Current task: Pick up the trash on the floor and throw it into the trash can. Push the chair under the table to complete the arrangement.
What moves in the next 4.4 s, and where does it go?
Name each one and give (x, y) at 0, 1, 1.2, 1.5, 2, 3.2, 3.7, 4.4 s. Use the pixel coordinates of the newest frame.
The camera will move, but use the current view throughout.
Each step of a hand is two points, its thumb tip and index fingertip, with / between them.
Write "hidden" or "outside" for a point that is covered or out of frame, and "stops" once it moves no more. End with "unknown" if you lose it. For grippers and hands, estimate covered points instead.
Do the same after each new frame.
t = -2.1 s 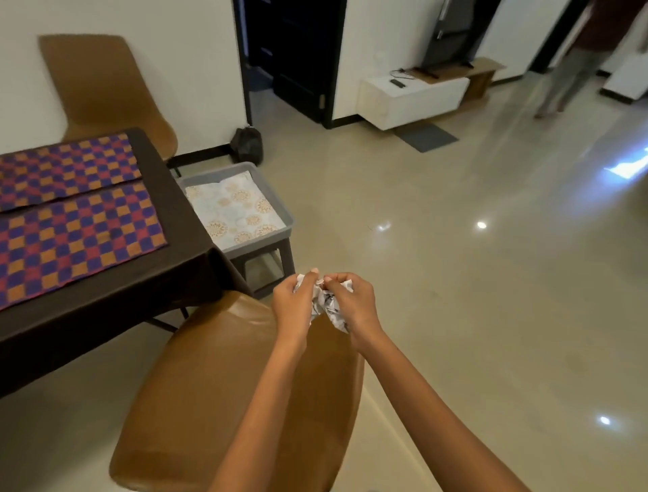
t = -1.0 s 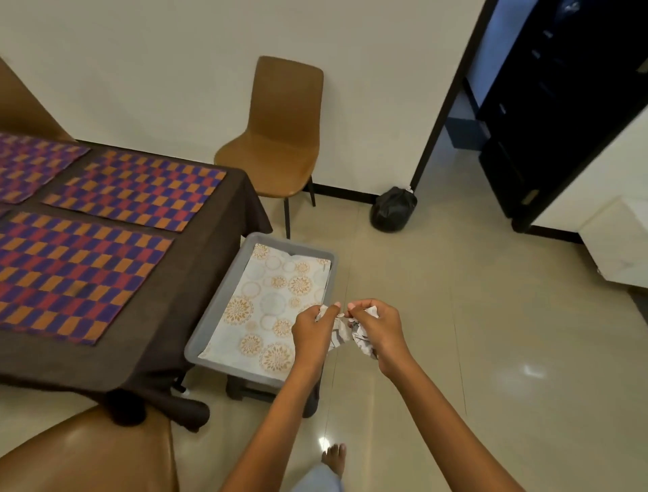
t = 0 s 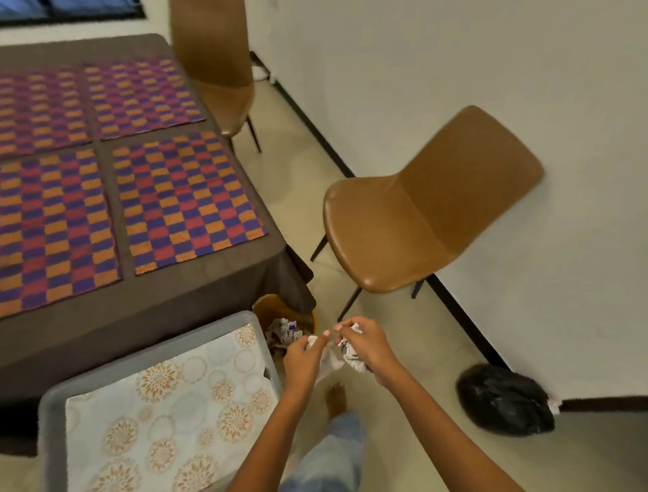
crumpled white paper: (341, 352) (286, 316) (285, 315) (298, 328) (298, 328) hidden hidden hidden
left hand: (328, 333)/(332, 347) (287, 303)/(279, 312) (284, 308)/(283, 312) (289, 309)/(290, 309) (308, 255)/(311, 255) outside outside outside
right hand: (338, 328)/(334, 333) (285, 296)/(284, 292) (292, 298)/(289, 300) (298, 307)/(296, 310) (311, 244)/(311, 246) outside outside outside

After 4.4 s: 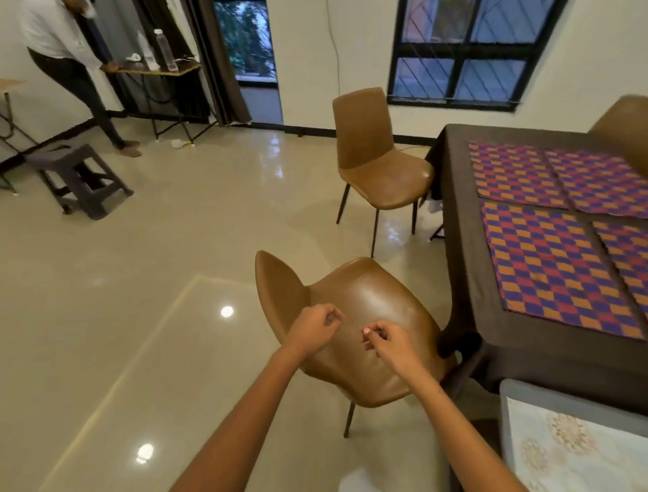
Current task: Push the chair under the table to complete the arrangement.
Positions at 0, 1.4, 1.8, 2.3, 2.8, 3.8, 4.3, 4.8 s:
brown leather chair: (339, 330) (353, 296) (376, 273) (375, 287) (376, 286) (389, 281) (385, 285) (387, 287)
left hand: (339, 320)/(346, 320) (288, 250)/(301, 265) (318, 212)/(327, 225) (317, 211)/(330, 221) (322, 196)/(326, 203) (338, 187)/(345, 194) (329, 189)/(332, 194) (330, 189)/(333, 194)
right hand: (364, 331)/(359, 335) (287, 274)/(291, 274) (313, 230)/(315, 228) (317, 233)/(332, 230) (313, 222)/(326, 222) (330, 201)/(340, 205) (323, 210)/(336, 213) (321, 209)/(330, 213)

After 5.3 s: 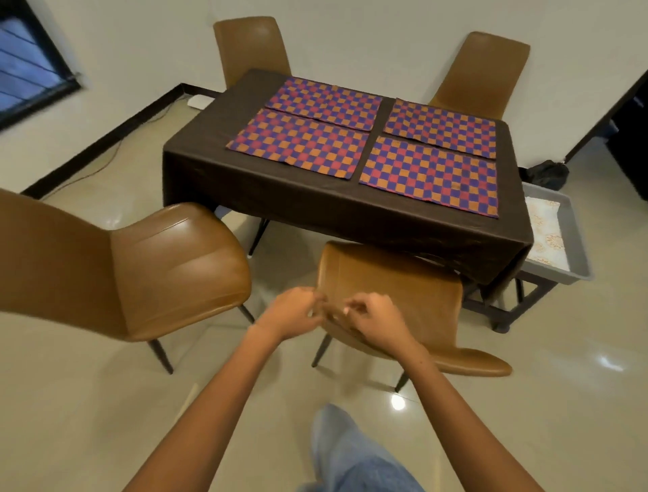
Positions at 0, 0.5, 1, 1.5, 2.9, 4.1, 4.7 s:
brown leather chair: (132, 279) (132, 279) (132, 279) (129, 264) (212, 262) (216, 252) (208, 247)
left hand: (316, 310)/(324, 297) (120, 257)/(136, 249) (8, 243)/(29, 242) outside (151, 292)/(164, 282) (126, 291)/(153, 274) (151, 272)/(171, 259)
right hand: (340, 307)/(337, 304) (162, 251)/(166, 252) (27, 247)/(36, 249) outside (201, 296)/(204, 285) (215, 287)/(220, 279) (198, 275)/(199, 271)

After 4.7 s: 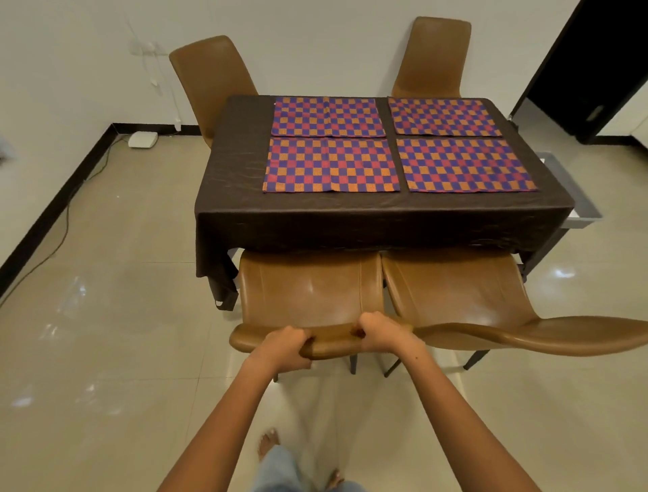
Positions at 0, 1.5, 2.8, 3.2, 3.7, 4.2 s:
brown leather chair: (312, 306) hidden hidden hidden (302, 145) (302, 145)
brown leather chair: (213, 79) (213, 79) (223, 93) (241, 97) (275, 103) (293, 107)
left hand: (311, 360)/(313, 337) (139, 79)/(145, 84) (195, 51)/(203, 57) (214, 49)/(219, 57) (262, 46)/(264, 54) (284, 40)/(286, 43)
right hand: (359, 344)/(351, 339) (159, 88)/(157, 89) (174, 38)/(184, 52) (200, 47)/(210, 50) (246, 42)/(256, 48) (269, 41)/(279, 47)

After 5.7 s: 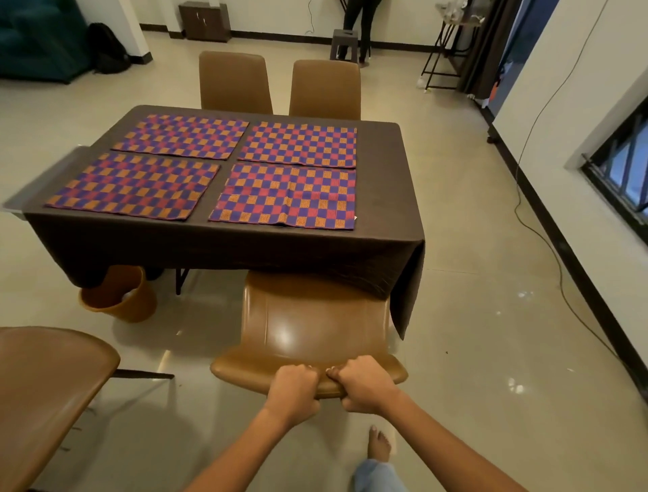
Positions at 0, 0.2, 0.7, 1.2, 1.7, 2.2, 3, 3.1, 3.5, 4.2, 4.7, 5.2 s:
brown leather chair: (312, 340) (305, 323) (306, 324) (259, 323) stops
brown leather chair: (46, 391) (46, 391) (46, 391) (46, 391) (46, 391) (46, 391) outside outside outside outside outside (60, 341)
left hand: (309, 392)/(310, 380) (299, 373)/(299, 364) (300, 374)/(303, 363) (244, 341)/(241, 321) (6, 344)/(15, 340) outside outside outside outside outside outside/(1, 433) (11, 447)/(37, 412)
right hand: (346, 389)/(338, 379) (333, 372)/(326, 363) (325, 378)/(323, 365) (254, 314)/(263, 333) (51, 315)/(72, 334) outside outside outside outside (52, 391)/(48, 383) (46, 395)/(51, 402) (69, 394)/(74, 389)

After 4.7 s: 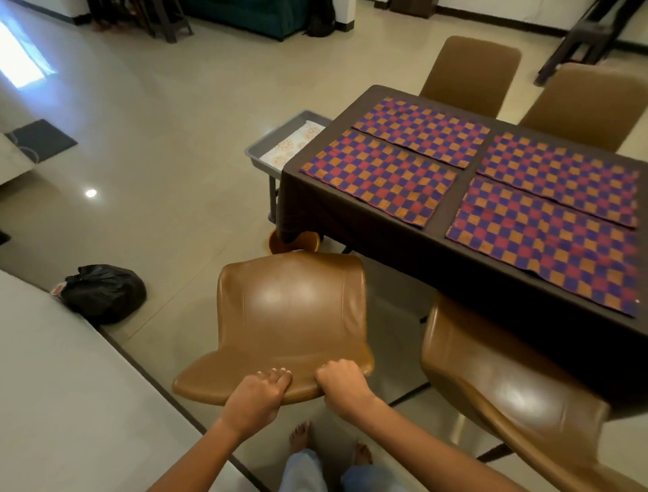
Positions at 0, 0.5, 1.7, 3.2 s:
brown leather chair: (287, 330) (330, 328) (333, 307) (345, 297)
left hand: (275, 422)/(288, 391) (292, 407)/(311, 384) (262, 345)/(280, 332) (311, 320)/(322, 309)
right hand: (333, 380)/(330, 385) (351, 390)/(345, 381) (321, 349)/(328, 334) (341, 339)/(345, 327)

